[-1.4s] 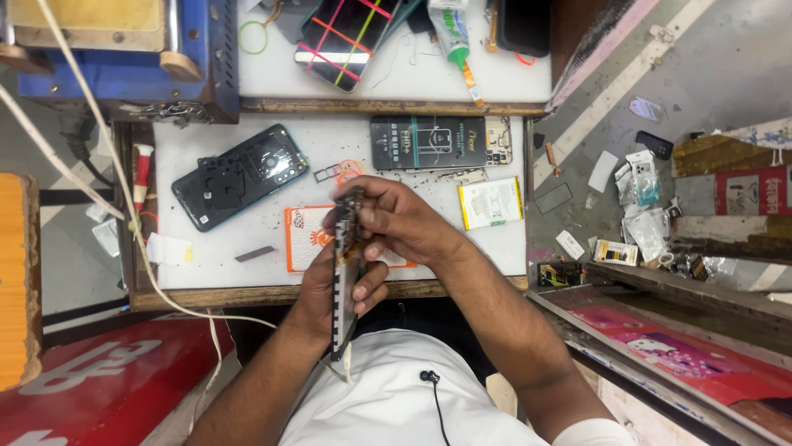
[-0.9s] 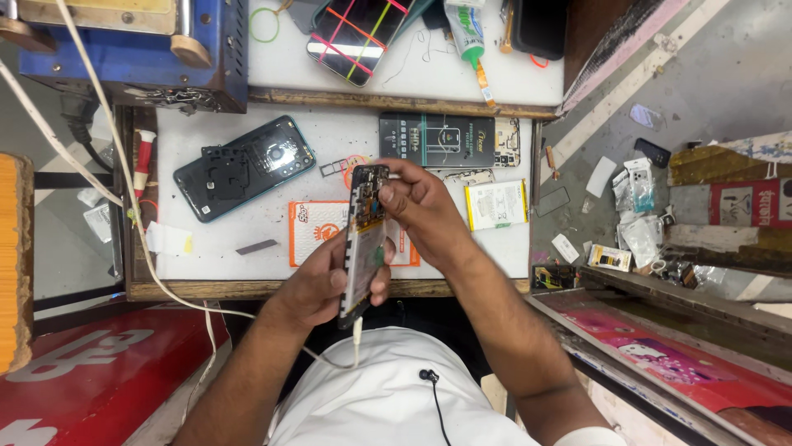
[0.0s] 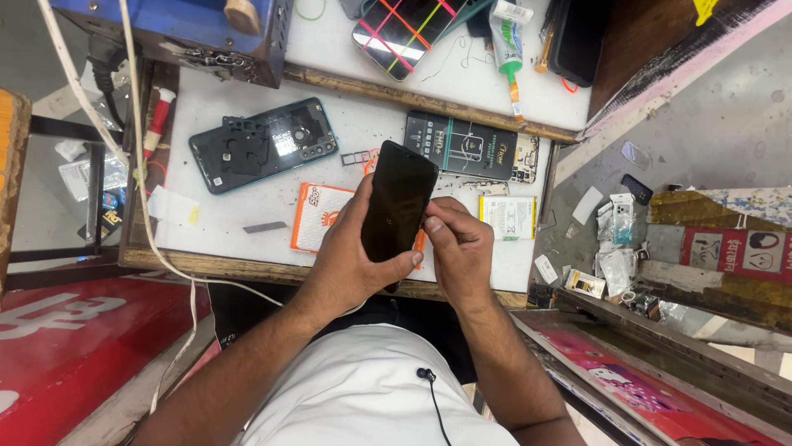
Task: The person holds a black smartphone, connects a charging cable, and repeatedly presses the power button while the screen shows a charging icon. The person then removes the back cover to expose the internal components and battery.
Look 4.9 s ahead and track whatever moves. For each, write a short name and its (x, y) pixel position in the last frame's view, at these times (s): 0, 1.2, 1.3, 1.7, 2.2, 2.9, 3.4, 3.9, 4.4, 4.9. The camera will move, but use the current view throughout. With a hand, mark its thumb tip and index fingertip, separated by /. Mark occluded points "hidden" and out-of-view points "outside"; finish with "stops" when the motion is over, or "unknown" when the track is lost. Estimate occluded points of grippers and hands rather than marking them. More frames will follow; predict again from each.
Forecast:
right hand: (432, 222)/(424, 207) (419, 214)/(415, 204) stops

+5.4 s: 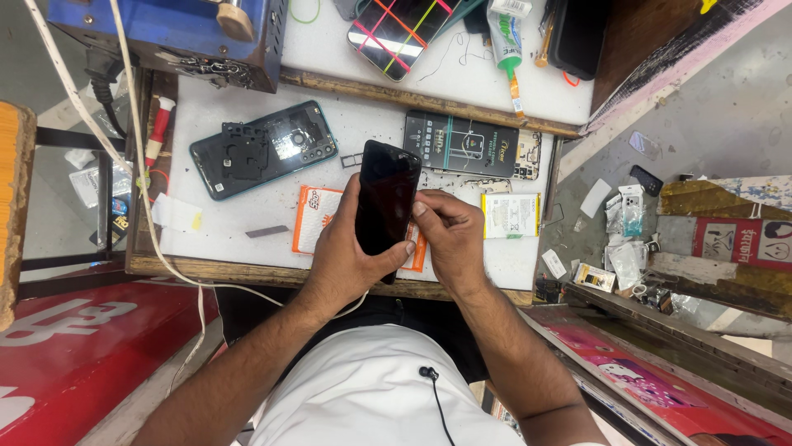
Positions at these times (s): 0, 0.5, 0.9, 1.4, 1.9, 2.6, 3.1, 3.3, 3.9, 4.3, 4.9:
white charging cable: (254, 292) (253, 292) (253, 292) (251, 291) (250, 290) (250, 289) (265, 287) (272, 287) (269, 288) (270, 289) (257, 292)

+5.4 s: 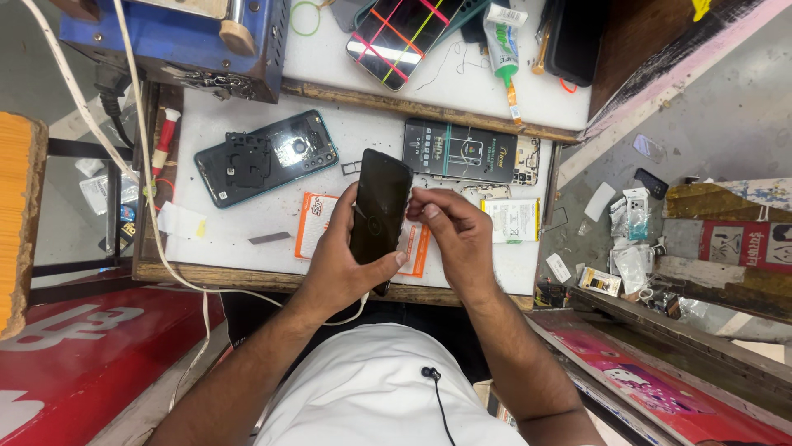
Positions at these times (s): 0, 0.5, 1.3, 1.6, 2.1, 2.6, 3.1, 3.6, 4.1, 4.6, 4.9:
black smartphone: (380, 218) (400, 223) (437, 206) (449, 213) (467, 223) (459, 227) (415, 247) (414, 257) (415, 256) (420, 251) (418, 250)
orange and white Moxie box: (329, 228) (344, 229) (345, 230) (334, 235) (332, 245) stops
thin grey metal blade: (270, 237) (270, 237) (270, 237) hidden hidden hidden hidden (359, 239) (366, 241) (369, 236) (372, 244)
white charging cable: (260, 296) (266, 297) (274, 293) (303, 314) (318, 302) (316, 310) (312, 305) (245, 291) stops
left hand: (402, 257)/(371, 182) (407, 274)/(383, 180) (416, 249)/(383, 184) (288, 233)/(283, 208) (257, 255)/(265, 227) (274, 249)/(261, 233) (251, 246)/(253, 227) (353, 256)/(355, 231) (367, 259)/(364, 231) (361, 250)/(367, 229) (366, 253)/(369, 238)
right hand: (427, 210)/(418, 192) (398, 253)/(418, 154) (435, 225)/(419, 203) (453, 226)/(416, 203) (486, 220)/(439, 184) (474, 215)/(426, 187) (417, 246)/(425, 207) (415, 259)/(432, 209) (414, 263)/(436, 210) (420, 254)/(438, 201) (420, 253)/(446, 181)

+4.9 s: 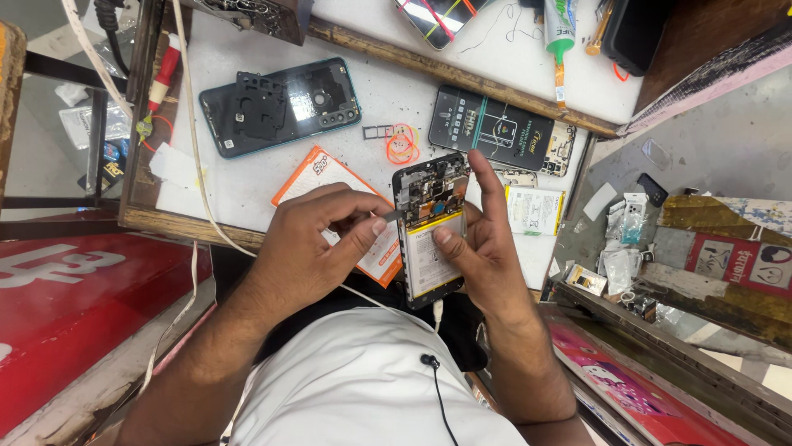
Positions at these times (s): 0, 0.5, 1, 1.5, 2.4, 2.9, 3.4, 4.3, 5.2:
black smartphone: (433, 229) (456, 247) (484, 260) (484, 263) (481, 264) (469, 258) (475, 255) (537, 248) (526, 238)
thin grey metal blade: (389, 217) (362, 296) (449, 294) (457, 303) (459, 305) hidden hidden hidden (314, 212)
white charging cable: (245, 251) (265, 258) (270, 259) (269, 259) (268, 259) (270, 261) (272, 260) (383, 301) (372, 294)
left hand: (381, 226)/(385, 211) (403, 278)/(399, 263) (436, 314)/(436, 297) (440, 318)/(442, 295) (444, 323)/(446, 301) (437, 300)/(430, 286) (444, 297)/(439, 283) (375, 249)/(362, 220) (321, 211)/(319, 203)
right hand: (436, 233)/(472, 159) (469, 251)/(491, 203) (518, 257)/(522, 234) (523, 267)/(525, 240) (515, 259)/(525, 240) (471, 275)/(504, 225) (467, 270)/(492, 205) (565, 207)/(518, 179) (541, 198)/(506, 175)

